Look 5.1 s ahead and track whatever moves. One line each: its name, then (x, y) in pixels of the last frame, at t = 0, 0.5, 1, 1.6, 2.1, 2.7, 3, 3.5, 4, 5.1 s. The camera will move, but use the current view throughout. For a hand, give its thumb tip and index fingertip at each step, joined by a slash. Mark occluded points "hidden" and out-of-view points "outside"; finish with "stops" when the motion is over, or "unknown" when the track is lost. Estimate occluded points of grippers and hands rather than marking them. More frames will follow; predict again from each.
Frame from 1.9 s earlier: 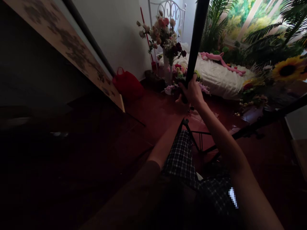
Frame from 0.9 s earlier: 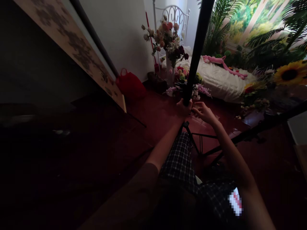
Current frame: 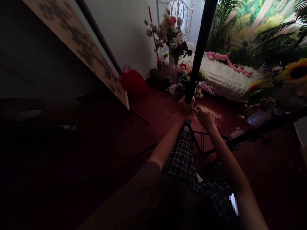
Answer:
black tripod light stand: (273, 124) (273, 124) (273, 124) (279, 119) (279, 120) (281, 119) (286, 118) (288, 115) (285, 118) (282, 121)
left hand: (193, 96)/(191, 99) (193, 98)/(190, 98) (219, 132)/(214, 125) (264, 132)/(261, 128) (265, 132)/(260, 128) (260, 133)/(259, 122) (263, 132)/(261, 128) stops
right hand: (193, 109)/(196, 111) (203, 114)/(200, 120) (261, 138)/(252, 142) (268, 137)/(262, 140) (262, 141)/(261, 139) (262, 115)/(265, 114) (286, 97)/(290, 101) (277, 120)/(287, 115) (264, 133)/(263, 135) (269, 138)/(260, 139)

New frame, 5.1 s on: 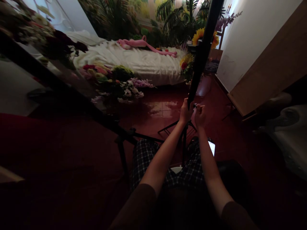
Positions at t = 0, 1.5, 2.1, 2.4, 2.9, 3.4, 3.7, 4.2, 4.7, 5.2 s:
black tripod light stand: (86, 105) (63, 88) (60, 91) (62, 91) (37, 90) (21, 85) (10, 87) (12, 87) outside (17, 94)
black tripod light stand: (194, 88) (184, 92) (179, 98) stops
left hand: (193, 102)/(191, 100) (96, 109)/(101, 109) (100, 110)/(105, 112) (96, 113)/(105, 111) (76, 102)/(92, 103) (25, 65)/(61, 73) (21, 64)/(59, 76) (24, 67)/(67, 75) (37, 76)/(67, 79) (108, 126)/(92, 118)
right hand: (198, 105)/(196, 108) (180, 115)/(178, 123) (114, 114)/(114, 117) (119, 121)/(116, 119) (112, 122)/(112, 118) (119, 114)/(118, 114) (110, 115)/(118, 117) (112, 116)/(122, 121) (118, 113)/(130, 127) (198, 109)/(198, 117)

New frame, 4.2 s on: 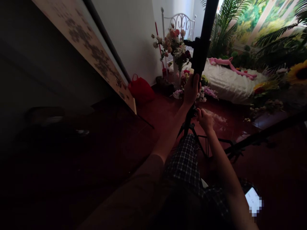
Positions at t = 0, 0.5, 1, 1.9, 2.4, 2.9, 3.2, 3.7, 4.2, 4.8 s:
black tripod light stand: (195, 83) (194, 83) (195, 87) (205, 101) stops
black tripod light stand: (276, 128) (276, 128) (276, 128) (289, 122) (292, 122) (288, 122) (287, 123) (284, 125) (283, 125) (286, 125)
left hand: (196, 74)/(200, 80) (196, 79)/(199, 82) (193, 115)/(188, 106) (270, 132)/(267, 129) (270, 131)/(264, 129) (269, 131)/(264, 128) (269, 132)/(264, 129) (263, 133)/(263, 128) (263, 133)/(263, 128) (272, 134)/(264, 128)
right hand: (197, 110)/(198, 116) (205, 111)/(201, 123) (276, 147)/(266, 154) (273, 141)/(279, 148) (274, 138)/(272, 146) (281, 143)/(277, 139) unknown

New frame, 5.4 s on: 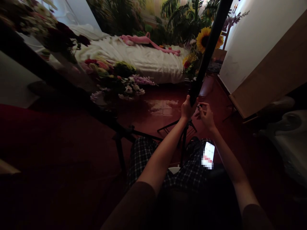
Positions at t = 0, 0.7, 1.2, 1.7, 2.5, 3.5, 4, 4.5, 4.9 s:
black tripod light stand: (88, 105) (88, 105) (88, 105) (88, 105) (35, 78) (45, 75) (53, 78) (22, 79) (62, 74)
left hand: (197, 99)/(193, 97) (197, 99)/(193, 98) (198, 101)/(194, 98) (188, 112)/(187, 107) (92, 96)/(102, 100) (99, 99)/(106, 99) (107, 100)/(104, 101) unknown
right hand: (199, 106)/(199, 104) (198, 110)/(200, 104) (201, 105)/(198, 110) (204, 105)/(200, 112) (121, 108)/(113, 115) (47, 87)/(41, 53) unknown

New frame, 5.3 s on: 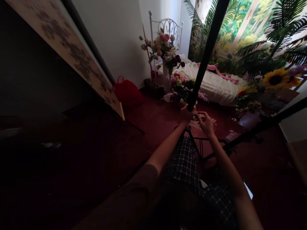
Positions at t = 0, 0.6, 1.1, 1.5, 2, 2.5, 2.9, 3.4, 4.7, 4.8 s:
black tripod light stand: (196, 89) (195, 91) (194, 91) (196, 101) stops
left hand: (194, 106)/(193, 107) (194, 105)/(193, 108) (194, 105)/(193, 107) (199, 127)/(190, 121) (261, 133)/(255, 128) (258, 133)/(254, 130) (257, 133)/(253, 130) (253, 133)/(253, 128) (256, 133)/(253, 131) (257, 133)/(253, 131)
right hand: (197, 114)/(197, 113) (196, 113)/(196, 118) (216, 129)/(214, 133) (266, 142)/(260, 146) (262, 139)/(263, 143) (257, 137)/(257, 140) (257, 142)/(257, 139) (250, 121)/(250, 125) (260, 150)/(257, 141) (258, 151)/(257, 140)

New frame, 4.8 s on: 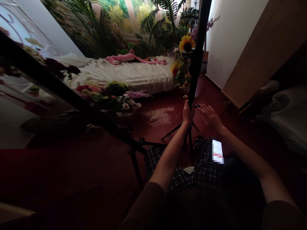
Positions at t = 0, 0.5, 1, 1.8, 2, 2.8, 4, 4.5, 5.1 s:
black tripod light stand: (101, 119) (101, 119) (101, 119) (101, 119) (101, 119) (101, 119) (84, 106) (86, 103) (74, 101)
black tripod light stand: (193, 88) (192, 91) (193, 91) (193, 91) (192, 91) (192, 95) (189, 96) stops
left hand: (193, 102)/(192, 102) (193, 102)/(191, 102) (194, 102)/(191, 101) (193, 103)/(191, 102) (193, 102)/(191, 102) (168, 142)/(170, 144) (112, 127)/(116, 126) (110, 127)/(113, 123) (80, 101)/(87, 99)
right hand: (202, 116)/(196, 108) (198, 109)/(196, 98) (197, 108)/(196, 102) (198, 106)/(200, 107) (200, 104)/(200, 108) (201, 101)/(200, 106) (124, 128)/(126, 132) (119, 139)/(122, 131) (126, 144)/(132, 126)

